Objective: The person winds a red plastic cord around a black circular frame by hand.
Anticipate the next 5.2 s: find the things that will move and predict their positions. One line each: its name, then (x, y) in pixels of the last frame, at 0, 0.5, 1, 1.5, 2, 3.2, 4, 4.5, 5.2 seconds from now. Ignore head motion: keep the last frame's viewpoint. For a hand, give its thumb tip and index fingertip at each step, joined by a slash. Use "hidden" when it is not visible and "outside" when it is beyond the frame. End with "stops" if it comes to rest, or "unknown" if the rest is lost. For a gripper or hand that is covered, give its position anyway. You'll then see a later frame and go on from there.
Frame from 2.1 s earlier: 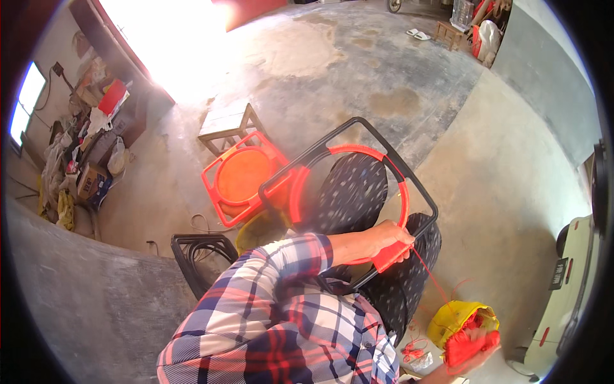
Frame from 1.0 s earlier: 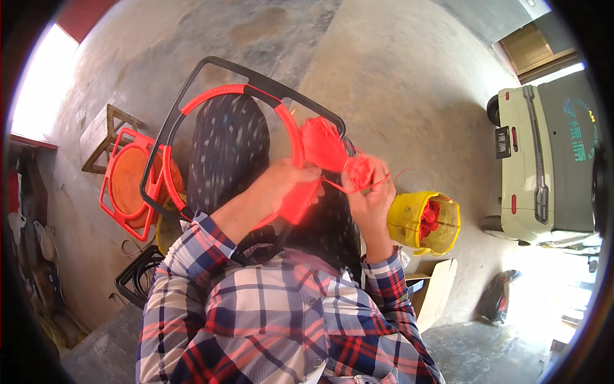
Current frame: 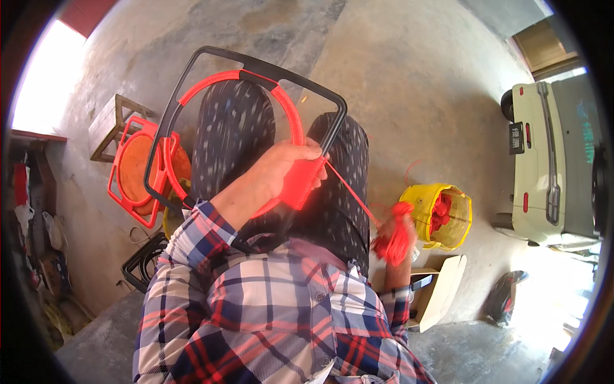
black plastic frame with red-wrapped ring: (236, 144) (241, 141) (243, 140) (240, 142) (246, 143) (252, 144) (237, 144) (241, 142) (245, 141)
bundle of red plastic cord: (396, 235) (356, 137) (317, 119) (428, 223) (358, 196) (345, 161) (420, 234) (393, 203) (324, 130)
left hand: (317, 147)/(320, 154) (304, 145)/(299, 113) (304, 123)/(330, 128) (322, 156)/(326, 160) (327, 159)/(328, 164) (336, 166)/(329, 173) (320, 148)/(322, 159) (318, 154)/(323, 155) (292, 114)/(325, 120)
right hand: (408, 216)/(397, 215) (360, 135)/(362, 127) (350, 155)/(367, 135) (460, 216)/(452, 197) (344, 186)/(355, 173) (351, 157)/(373, 117) (446, 227)/(436, 224) (410, 196)/(402, 184) (348, 160)/(359, 145)

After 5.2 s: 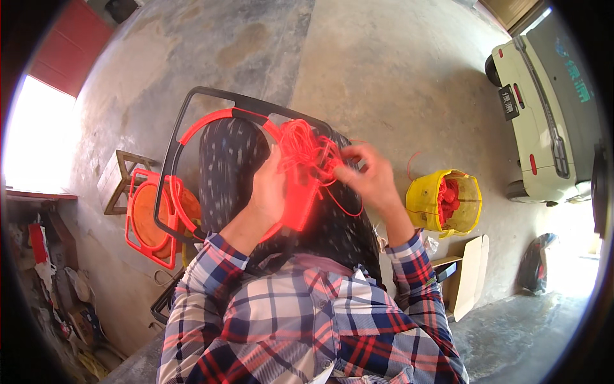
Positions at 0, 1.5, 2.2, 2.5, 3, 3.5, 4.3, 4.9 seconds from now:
black plastic frame with red-wrapped ring: (236, 176) (229, 177) (240, 177) (232, 178) (225, 180) (236, 176) (231, 178) (225, 180)
bundle of red plastic cord: (307, 149) (444, 235) (333, 148) (352, 193) (403, 234) (326, 171) (361, 165) (493, 267)
left hand: (271, 142)/(306, 138) (307, 159)/(313, 171) (326, 180)/(325, 190) (314, 174)/(317, 183) (298, 165)/(309, 170) (284, 160)/(281, 127) (306, 167)/(317, 174) (305, 165)/(311, 175)
right hand: (337, 171)/(346, 153) (471, 220)/(454, 216) (326, 157)/(332, 127) (366, 189)/(371, 171) (413, 210)/(401, 213) (315, 149)/(316, 148) (376, 171)/(374, 156) (516, 256)/(515, 232)

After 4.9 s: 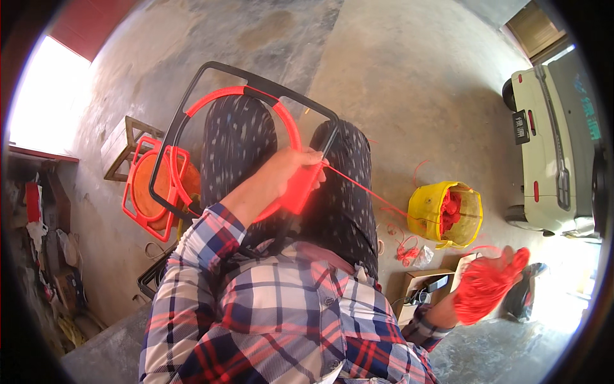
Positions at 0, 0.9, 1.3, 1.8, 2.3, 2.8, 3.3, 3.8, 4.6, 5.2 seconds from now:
black plastic frame with red-wrapped ring: (236, 156) (251, 155) (242, 155) (237, 156) (245, 154) (248, 154) stops
bundle of red plastic cord: (487, 283) (347, 138) (393, 224) (407, 263) (346, 148) (323, 133) (348, 157) (416, 204) (391, 217) (347, 174)
left hand: (320, 154)/(323, 164) (335, 171)/(332, 179) (326, 164)/(326, 173) (315, 149)/(322, 159) (306, 147)/(298, 113) (305, 132)/(326, 138) (318, 150)/(331, 152) (332, 165)/(335, 173) (332, 161)/(331, 170) (331, 170)/(329, 177)
right hand: (511, 275)/(512, 252) (342, 142)/(350, 117) (386, 223)/(384, 204) (406, 252)/(405, 248) (351, 144)/(350, 135) (341, 171)/(351, 151) (361, 169)/(369, 154) (446, 213)/(447, 190) (373, 214)/(377, 208) (343, 178)/(360, 134)

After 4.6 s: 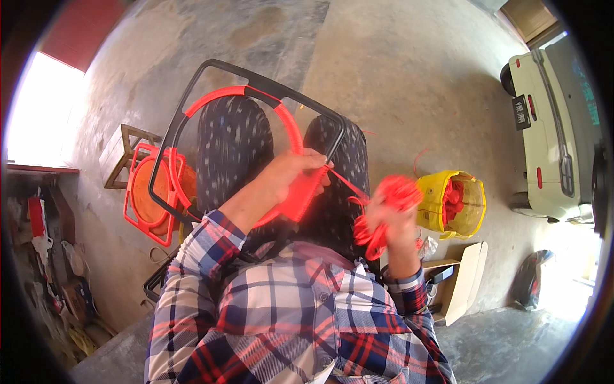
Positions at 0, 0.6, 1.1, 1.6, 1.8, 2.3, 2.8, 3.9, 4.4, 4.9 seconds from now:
bundle of red plastic cord: (389, 211) (341, 169) (346, 139) (429, 226) (413, 254) (384, 176) (316, 128) (411, 210) (386, 215) (349, 224)
left hand: (325, 157)/(324, 166) (323, 167)/(322, 174) (332, 171)/(328, 177) (316, 158)/(319, 166) (309, 145)/(315, 155) (301, 151)/(308, 140) (290, 128)/(312, 122) (327, 163)/(325, 169) (322, 155)/(325, 163) (321, 161)/(323, 168)
right hand: (370, 209)/(373, 203) (337, 173)/(351, 127) (336, 144)/(343, 119) (442, 216)/(431, 210) (429, 233)/(421, 237) (394, 157)/(387, 139) (379, 116)/(370, 121) (415, 184)/(413, 172) (382, 201)/(381, 208) (346, 224)/(339, 195)

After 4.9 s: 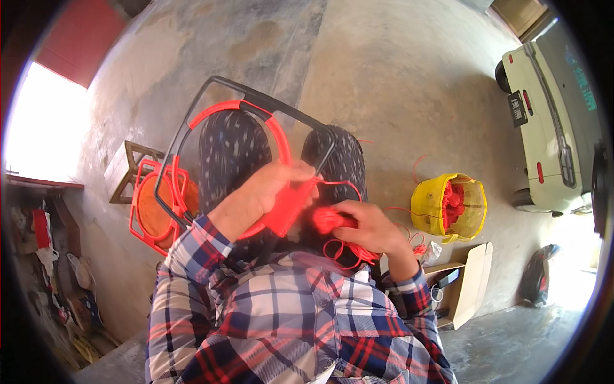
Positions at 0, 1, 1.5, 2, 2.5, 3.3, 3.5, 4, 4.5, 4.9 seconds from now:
bundle of red plastic cord: (343, 230) (370, 214) (401, 226) (322, 163) (303, 139) (367, 173) (418, 216) (358, 215) (440, 283) (338, 234)
left hand: (312, 170)/(315, 177) (304, 165)/(307, 172) (297, 158)/(302, 162) (277, 145)/(299, 128) (276, 137)/(305, 144) (303, 159)/(316, 167) (312, 172)/(317, 177) (313, 169)/(314, 177) (308, 162)/(311, 170) (314, 173)/(319, 180)
right hand: (341, 230)/(332, 202) (374, 208)/(371, 198) (418, 205)/(406, 202) (320, 132)/(315, 132) (326, 178)/(336, 156) (405, 175)/(405, 157) (466, 204)/(448, 176) (354, 196)/(356, 188) (461, 269)/(463, 256) (342, 234)/(335, 200)

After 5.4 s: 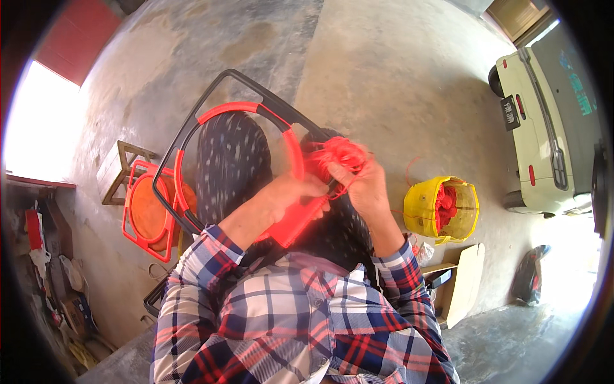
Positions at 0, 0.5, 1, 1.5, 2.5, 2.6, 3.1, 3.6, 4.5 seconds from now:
black plastic frame with red-wrapped ring: (240, 173) (227, 174) (223, 176) (231, 171) (231, 173) (232, 174) (230, 174) (232, 174) (225, 175)
bundle of red plastic cord: (339, 158) (394, 235) (406, 253) (316, 152) (459, 230) (436, 220) (375, 225) (343, 221) (382, 228)
left hand: (326, 186)/(326, 189) (307, 169)/(311, 173) (303, 160)/(306, 166) (289, 156)/(281, 128) (315, 171)/(319, 175) (320, 176)/(319, 180) (317, 169)/(319, 176) (313, 175)/(315, 179) (304, 167)/(307, 172)
right hand: (331, 165)/(338, 139) (405, 218)/(395, 214) (407, 236)/(403, 239) (326, 161)/(323, 141) (471, 213)/(463, 195) (449, 199)/(442, 187) (358, 219)/(367, 207) (339, 225)/(330, 195) (375, 222)/(369, 204)

